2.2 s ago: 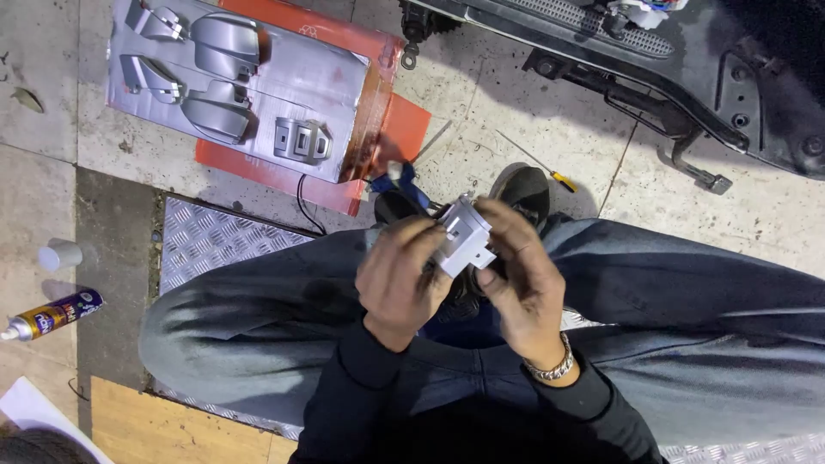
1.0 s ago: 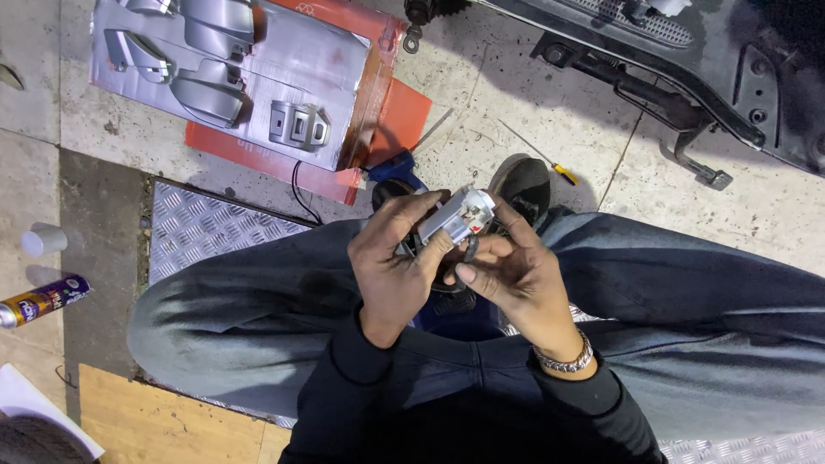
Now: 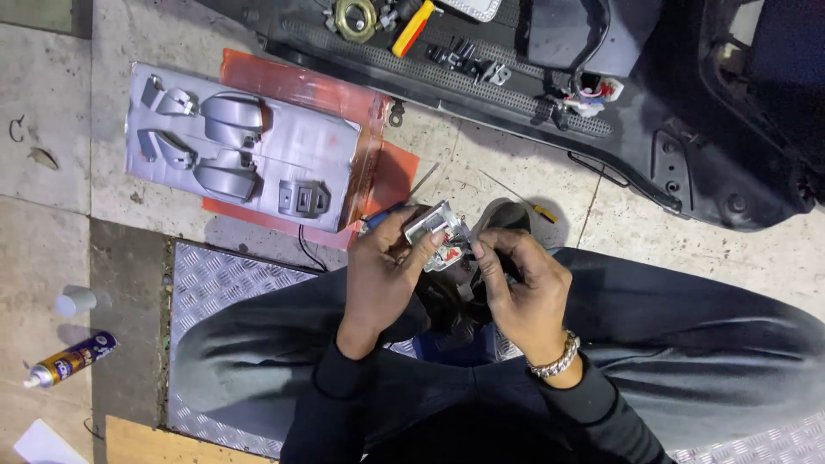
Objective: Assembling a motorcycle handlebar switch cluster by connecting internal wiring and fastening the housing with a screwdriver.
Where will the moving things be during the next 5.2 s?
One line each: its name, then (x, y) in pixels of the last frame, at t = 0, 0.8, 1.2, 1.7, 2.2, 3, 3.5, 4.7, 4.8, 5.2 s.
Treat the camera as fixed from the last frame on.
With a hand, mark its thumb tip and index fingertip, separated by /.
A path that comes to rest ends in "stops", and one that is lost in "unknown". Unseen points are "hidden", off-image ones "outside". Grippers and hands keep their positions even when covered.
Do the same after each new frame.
silver switch housing with black cable: (437, 236) (425, 215) (426, 213) (423, 211) (425, 218) (423, 216) (424, 221) (425, 212) stops
left hand: (440, 236)/(431, 212) (422, 216)/(423, 199) (423, 213)/(424, 197) (421, 213)/(419, 193) (425, 232)/(413, 195) (425, 226)/(409, 198) (431, 230)/(418, 201) (418, 216)/(405, 197) (415, 216)/(404, 198) (413, 213)/(401, 192)
right hand: (478, 245)/(481, 241) (506, 87)/(506, 69) (498, 93)/(497, 76) (493, 79)/(496, 88) (459, 234)/(465, 219) (431, 247)/(437, 236) (432, 251)/(448, 216) (442, 229)/(441, 228) (439, 231)/(439, 228) (439, 217)/(447, 221)

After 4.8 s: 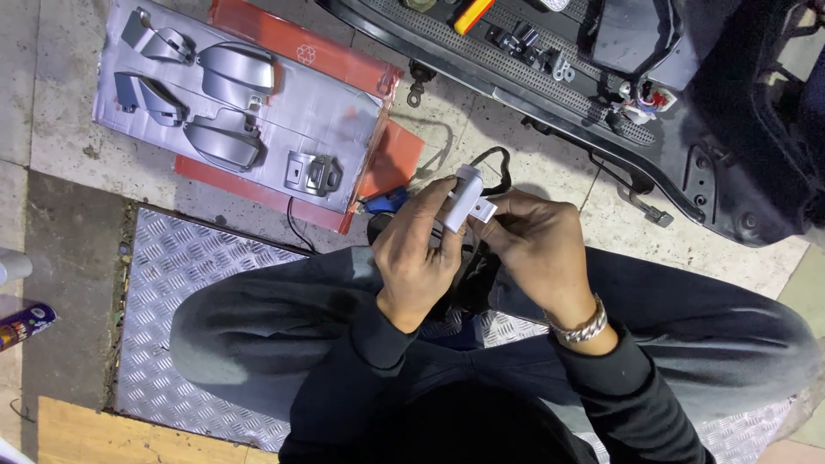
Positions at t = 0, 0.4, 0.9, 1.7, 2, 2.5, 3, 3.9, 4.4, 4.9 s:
silver switch housing with black cable: (467, 200) (467, 197) (455, 186) (450, 185) (452, 186) (453, 186) (451, 185) (441, 184) stops
left hand: (460, 205)/(453, 185) (461, 202)/(453, 179) (458, 193)/(441, 170) (448, 199)/(430, 169) (450, 200)/(431, 172) (453, 200)/(433, 172) (450, 196)/(429, 172) (438, 191)/(422, 168) (434, 191)/(418, 170) (431, 192)/(416, 170)
right hand: (475, 221)/(475, 218) (471, 205)/(475, 209) (565, 148)/(566, 162) (625, 75)/(624, 45) (637, 67)/(634, 48) (603, 69)/(606, 64) (570, 73)/(563, 69) (573, 68)/(568, 70) (570, 64)/(555, 66) (574, 67)/(573, 73)

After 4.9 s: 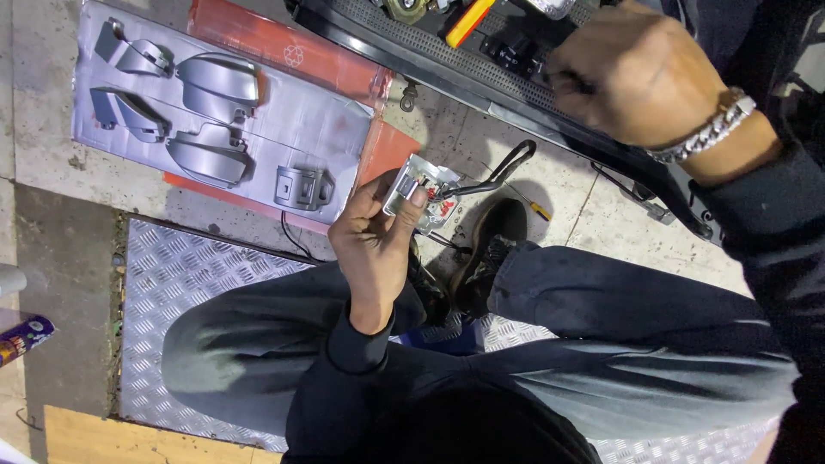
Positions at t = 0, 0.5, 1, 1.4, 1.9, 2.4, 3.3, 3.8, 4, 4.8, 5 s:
silver switch housing with black cable: (424, 193) (433, 197) (441, 205) (443, 206) (442, 205) (442, 204) (429, 199) (433, 207) (436, 214) stops
left hand: (420, 202)/(405, 178) (430, 207)/(402, 179) (435, 219)/(409, 189) (437, 218)/(413, 187) (438, 218)/(410, 185) (440, 217)/(411, 186) (425, 205)/(408, 184) (431, 218)/(409, 189) (434, 228)/(407, 196) stops
right hand: (568, 67)/(567, 74) (484, 230)/(477, 224) (463, 227)/(487, 212) (466, 231)/(485, 216) (461, 224)/(487, 222) (457, 221)/(492, 228) (582, 71)/(579, 69) (582, 68)/(588, 68) (573, 66)/(580, 57) (583, 76)/(580, 61) (562, 58)/(554, 50)

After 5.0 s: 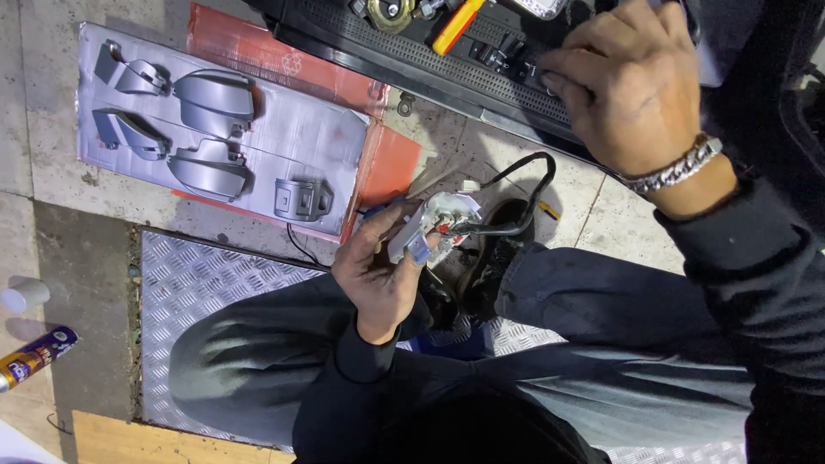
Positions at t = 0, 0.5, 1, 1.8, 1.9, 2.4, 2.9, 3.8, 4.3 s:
silver switch housing with black cable: (437, 227) (435, 227) (431, 225) (438, 226) (444, 229) (446, 242) (438, 243) (450, 238) (450, 234)
small metal screw: hidden hidden (551, 78) (483, 226) (472, 248) (470, 246) (463, 246) hidden hidden
left hand: (433, 241)/(404, 210) (434, 239)/(404, 209) (431, 238)/(400, 207) (437, 238)/(413, 207) (446, 244)/(421, 209) (443, 253)/(425, 215) (444, 249)/(429, 214) (452, 252)/(437, 209) (454, 247)/(439, 208)
right hand: (555, 66)/(546, 59) (552, 71)/(553, 63) (565, 88)/(569, 74) (480, 279)/(476, 263) (487, 267)/(486, 249) (481, 257)/(487, 233) (486, 258)/(468, 219) (472, 259)/(463, 210) (484, 261)/(470, 205)

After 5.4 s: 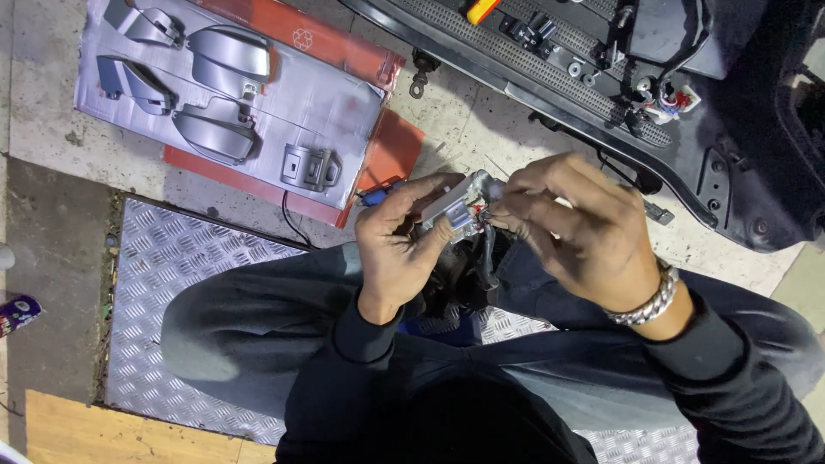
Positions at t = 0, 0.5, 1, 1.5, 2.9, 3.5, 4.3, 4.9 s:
right hand: (501, 207)/(500, 202) (496, 224)/(485, 174) (489, 224)/(486, 183) (488, 214)/(502, 191) (492, 228)/(492, 210) (491, 225)/(485, 210) (480, 220)/(485, 200) (483, 216)/(484, 180)

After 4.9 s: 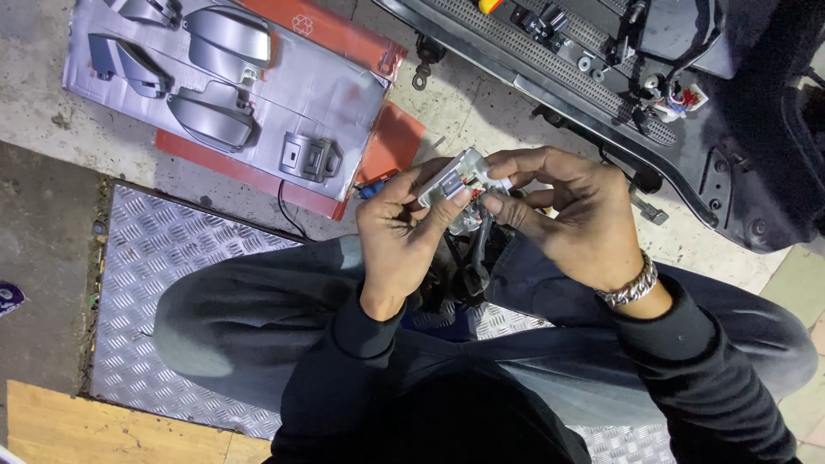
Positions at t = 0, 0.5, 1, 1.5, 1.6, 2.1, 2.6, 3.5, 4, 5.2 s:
silver switch housing with black cable: (462, 188) (458, 185) (463, 188) (455, 187) (453, 186) (444, 180) (440, 180) (446, 196) (447, 213) (431, 208)
long screwdriver with yellow and red handle: (490, 5) (490, 5) (490, 5) (490, 5) (490, 5) (593, 178) (672, 312) (577, 336) (564, 333) (534, 318)
left hand: (465, 200)/(454, 170) (464, 197)/(455, 170) (459, 193)/(449, 167) (453, 190)/(440, 172) (445, 191)/(440, 168) (437, 188)/(426, 158) (438, 191)/(420, 161) (448, 214)/(416, 177) (439, 220)/(437, 191) (411, 219)/(421, 192)
right hand: (490, 209)/(492, 172) (496, 210)/(500, 190) (509, 201)/(514, 168) (515, 178)/(509, 167) (535, 118)/(532, 85) (484, 15)/outside (689, 343)/(690, 308) (579, 355)/(586, 336) (600, 345)/(580, 355) (522, 333)/(537, 318)

